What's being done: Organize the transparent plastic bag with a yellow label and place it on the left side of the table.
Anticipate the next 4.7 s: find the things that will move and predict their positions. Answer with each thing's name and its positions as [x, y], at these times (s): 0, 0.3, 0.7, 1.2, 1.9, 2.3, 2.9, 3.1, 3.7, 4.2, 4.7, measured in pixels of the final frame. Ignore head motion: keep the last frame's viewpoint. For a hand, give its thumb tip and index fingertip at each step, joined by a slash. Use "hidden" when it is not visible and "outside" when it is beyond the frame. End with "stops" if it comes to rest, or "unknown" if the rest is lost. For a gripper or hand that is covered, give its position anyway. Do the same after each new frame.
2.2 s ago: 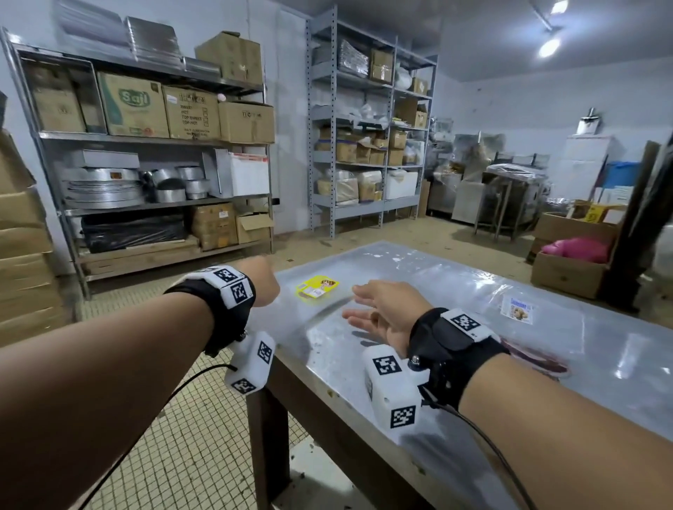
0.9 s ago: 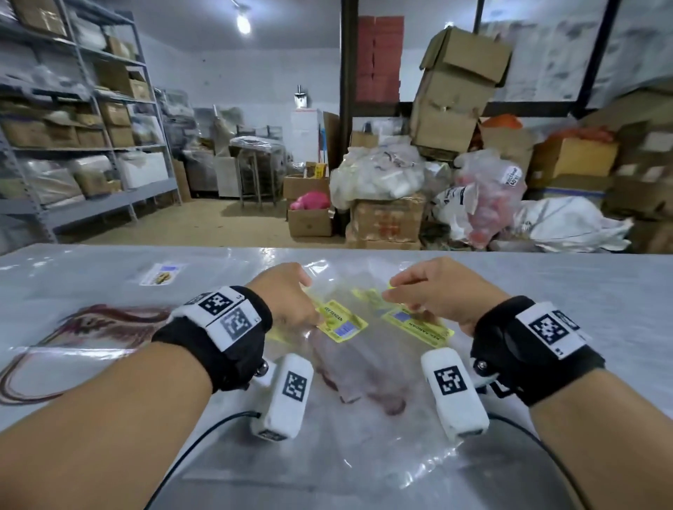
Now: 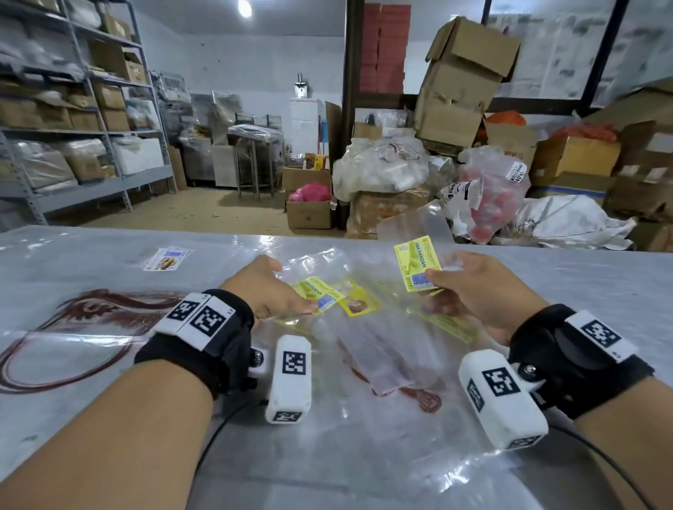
clear bag with yellow-green label: [334, 313] [304, 285] [318, 258] [320, 262] [321, 279] [337, 281] [342, 260] [313, 248] outside outside outside
clear bag with yellow-green label: [423, 276] [440, 278] [413, 275] [406, 320] [405, 279] [372, 299] [368, 266] [344, 254] [3, 288] outside outside
left hand: [331, 312]/[282, 272] [293, 285]/[265, 230] [302, 241]/[307, 228] [305, 264]/[302, 240] [297, 272]/[315, 250] [339, 286]/[340, 255] [339, 241]/[336, 238] [313, 236]/[323, 229] outside outside outside
right hand: [425, 270]/[425, 269] [446, 272]/[447, 275] [418, 257]/[410, 255] [395, 285]/[394, 264] [413, 243]/[394, 245] [388, 298]/[368, 273] [387, 259]/[371, 247] [371, 235]/[354, 229] [58, 286]/[46, 279] outside outside

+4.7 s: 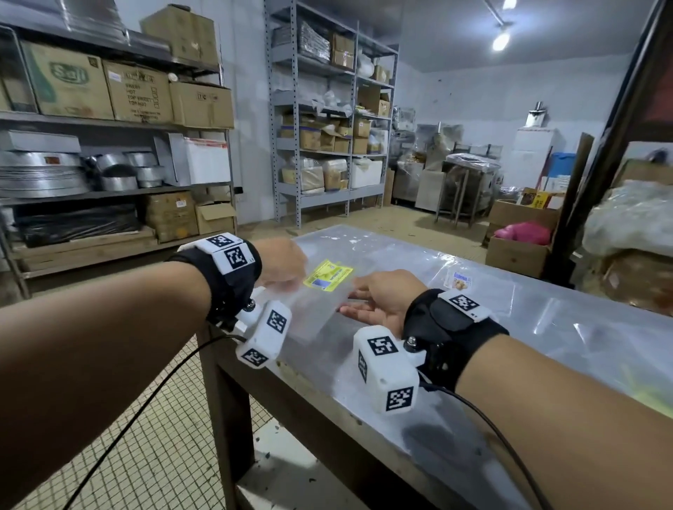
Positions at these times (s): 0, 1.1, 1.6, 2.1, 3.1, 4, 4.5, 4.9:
left hand: [298, 276]/[303, 270] outside outside outside outside outside outside outside
right hand: [354, 289]/[346, 293] outside outside outside outside outside outside outside

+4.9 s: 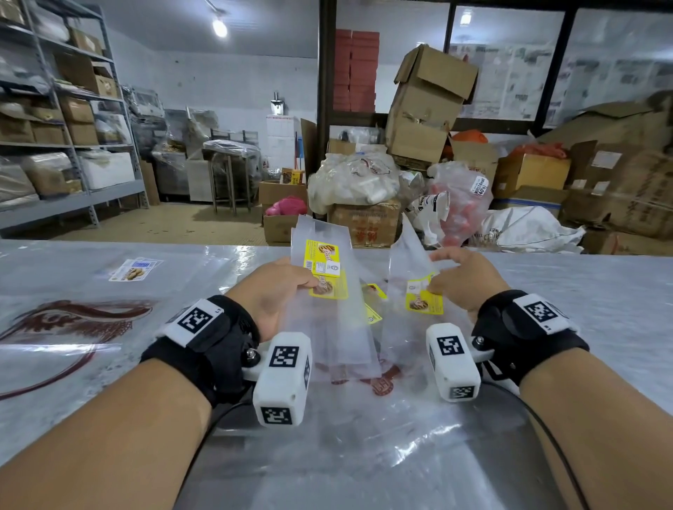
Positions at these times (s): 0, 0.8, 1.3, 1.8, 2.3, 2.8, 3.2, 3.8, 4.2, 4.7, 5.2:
clear bag with bright yellow label: [331, 300] [334, 293] [336, 265] [115, 239] outside outside stops
clear bag with bright yellow label: [328, 286] [338, 291] [335, 263] [64, 238] outside outside hidden hidden hidden hidden hidden
clear bag with bright yellow label: [419, 294] [380, 287] [341, 261] [106, 239] outside outside stops
clear bags with yellow-green labels: hidden hidden hidden hidden hidden hidden hidden [345, 306] [354, 301] [335, 270] [328, 277]
left hand: [313, 286]/[317, 278] [356, 267]/[330, 257] [323, 243]/[325, 220] [31, 261]/[51, 237] outside outside outside [302, 276]/[286, 264] [328, 273]/[313, 262] [322, 259]/[320, 272] [304, 272]/[307, 270]
right hand: [430, 286]/[425, 264] [389, 259]/[376, 249] [346, 224]/[348, 228] [81, 239]/[46, 232] outside outside outside [343, 266]/[353, 260] [362, 313]/[372, 298] [353, 260]/[344, 261] [365, 292]/[385, 289]

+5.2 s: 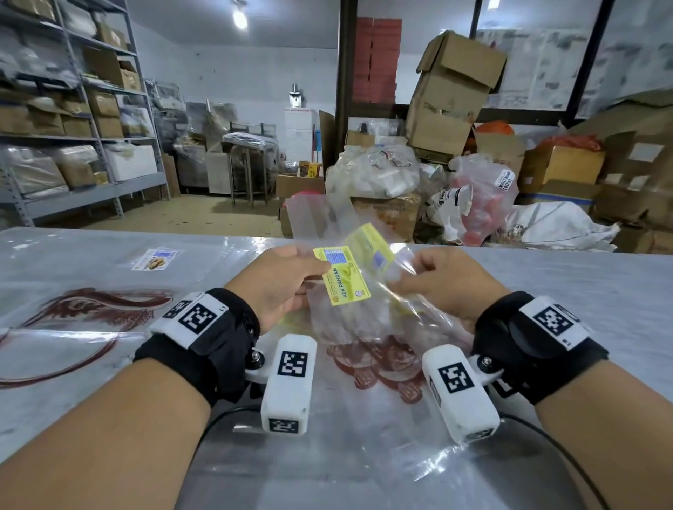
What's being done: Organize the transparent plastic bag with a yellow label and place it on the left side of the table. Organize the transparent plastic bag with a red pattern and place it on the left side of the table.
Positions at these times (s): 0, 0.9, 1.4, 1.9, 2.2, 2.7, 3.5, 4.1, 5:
clear bags with yellow-green labels: [352, 271] [389, 265] [390, 242] [414, 262] [326, 219] [23, 272] outside hidden hidden
clear bag with bright yellow label: hidden hidden [339, 282] [295, 258] [202, 228] outside outside outside hidden
left hand: [327, 266]/[329, 263] [336, 269]/[329, 266] [311, 265]/[313, 241] [252, 233]/[244, 210] [174, 218]/[185, 212] outside outside [129, 241]/[133, 237] [332, 251]/[331, 255]
right hand: [390, 288]/[411, 285] [410, 250]/[392, 259] [407, 241]/[389, 250] [424, 258]/[410, 263] [357, 218]/[359, 213] [65, 262]/[80, 237] outside [228, 221]/[235, 225] [389, 319]/[392, 302]

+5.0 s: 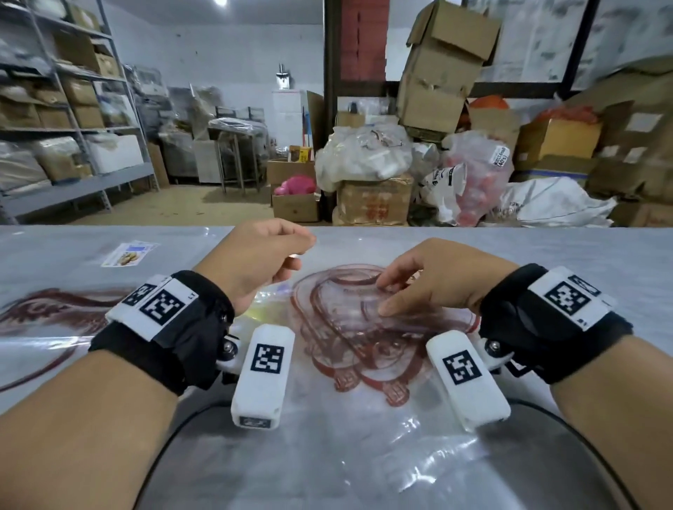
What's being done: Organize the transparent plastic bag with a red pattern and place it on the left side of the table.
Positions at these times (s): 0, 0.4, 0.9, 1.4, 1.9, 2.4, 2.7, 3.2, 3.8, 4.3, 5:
clear bag with red pattern: [363, 321] [389, 237] [309, 234] [311, 218] [282, 241] [282, 235] [314, 257] [312, 262] [311, 262] [281, 235] [319, 264]
clear bag with red pattern: hidden [365, 324] [365, 324] [365, 324] [402, 255] [425, 196] [384, 250] [382, 249] [320, 266] [279, 235] [317, 265]
clear bag with red pattern: hidden hidden hidden hidden [360, 324] [360, 324] [360, 324] [360, 324] [360, 324] [377, 275] [378, 239]
left hand: [310, 238]/[310, 243] [342, 225]/[340, 245] [293, 213]/[294, 215] [237, 219]/[249, 226] [250, 236]/[245, 228] [279, 230]/[274, 201] [302, 220]/[307, 228] [276, 190]/[306, 234] [259, 246]/[272, 232] [236, 233]/[251, 220] [275, 226]/[295, 234]
right hand: [374, 310]/[378, 291] [383, 226]/[382, 239] [388, 239]/[382, 225] [374, 319]/[373, 288] [431, 220]/[422, 223] [442, 200]/[434, 204] [402, 229]/[386, 234] [403, 224]/[387, 221] [396, 275]/[386, 245] [409, 235]/[406, 246] [413, 217]/[402, 216]

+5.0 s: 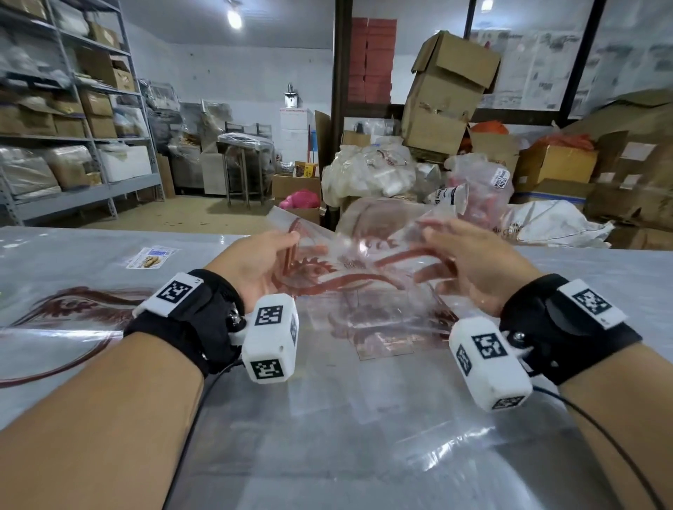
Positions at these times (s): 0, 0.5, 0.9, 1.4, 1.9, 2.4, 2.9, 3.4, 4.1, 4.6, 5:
clear bag with red pattern: [336, 271] [352, 274] [337, 279] [333, 267] [336, 284] [345, 279] [311, 246] [325, 269] [353, 291] [356, 282] [352, 282]
clear bag with red pattern: [336, 271] [352, 274] [337, 279] [333, 267] [336, 284] [345, 279] [311, 246] [325, 269] [353, 291] [356, 282] [352, 282]
clear bag with red pattern: [397, 247] [362, 272] [337, 279] [333, 266] [335, 284] [345, 279] [312, 246] [326, 269] [354, 291] [358, 282] [354, 282]
clear bag with red pattern: [397, 324] [397, 324] [405, 325] [442, 232] [409, 239] [355, 276] [317, 246] [325, 269] [354, 291] [357, 282] [353, 282]
clear bag with red pattern: hidden hidden hidden [398, 317] [398, 317] [398, 317] [406, 306] [454, 198] [364, 286] [357, 282] [353, 282]
left hand: [297, 235]/[314, 243] [291, 254]/[307, 254] [301, 244]/[319, 255] [280, 268]/[287, 251] [295, 264]/[329, 255] [308, 262]/[306, 246] [266, 252]/[264, 233] [275, 260]/[278, 233] [318, 263]/[305, 239] [324, 251]/[327, 245] [318, 239]/[322, 242]
right hand: [426, 230]/[415, 230] [409, 236]/[404, 238] [409, 305]/[410, 293] [482, 203]/[465, 216] [433, 224]/[423, 228] [424, 230]/[418, 211] [417, 297]/[429, 296] [501, 189]/[482, 190] [390, 263]/[403, 232] [406, 246]/[396, 249] [406, 243]/[391, 253]

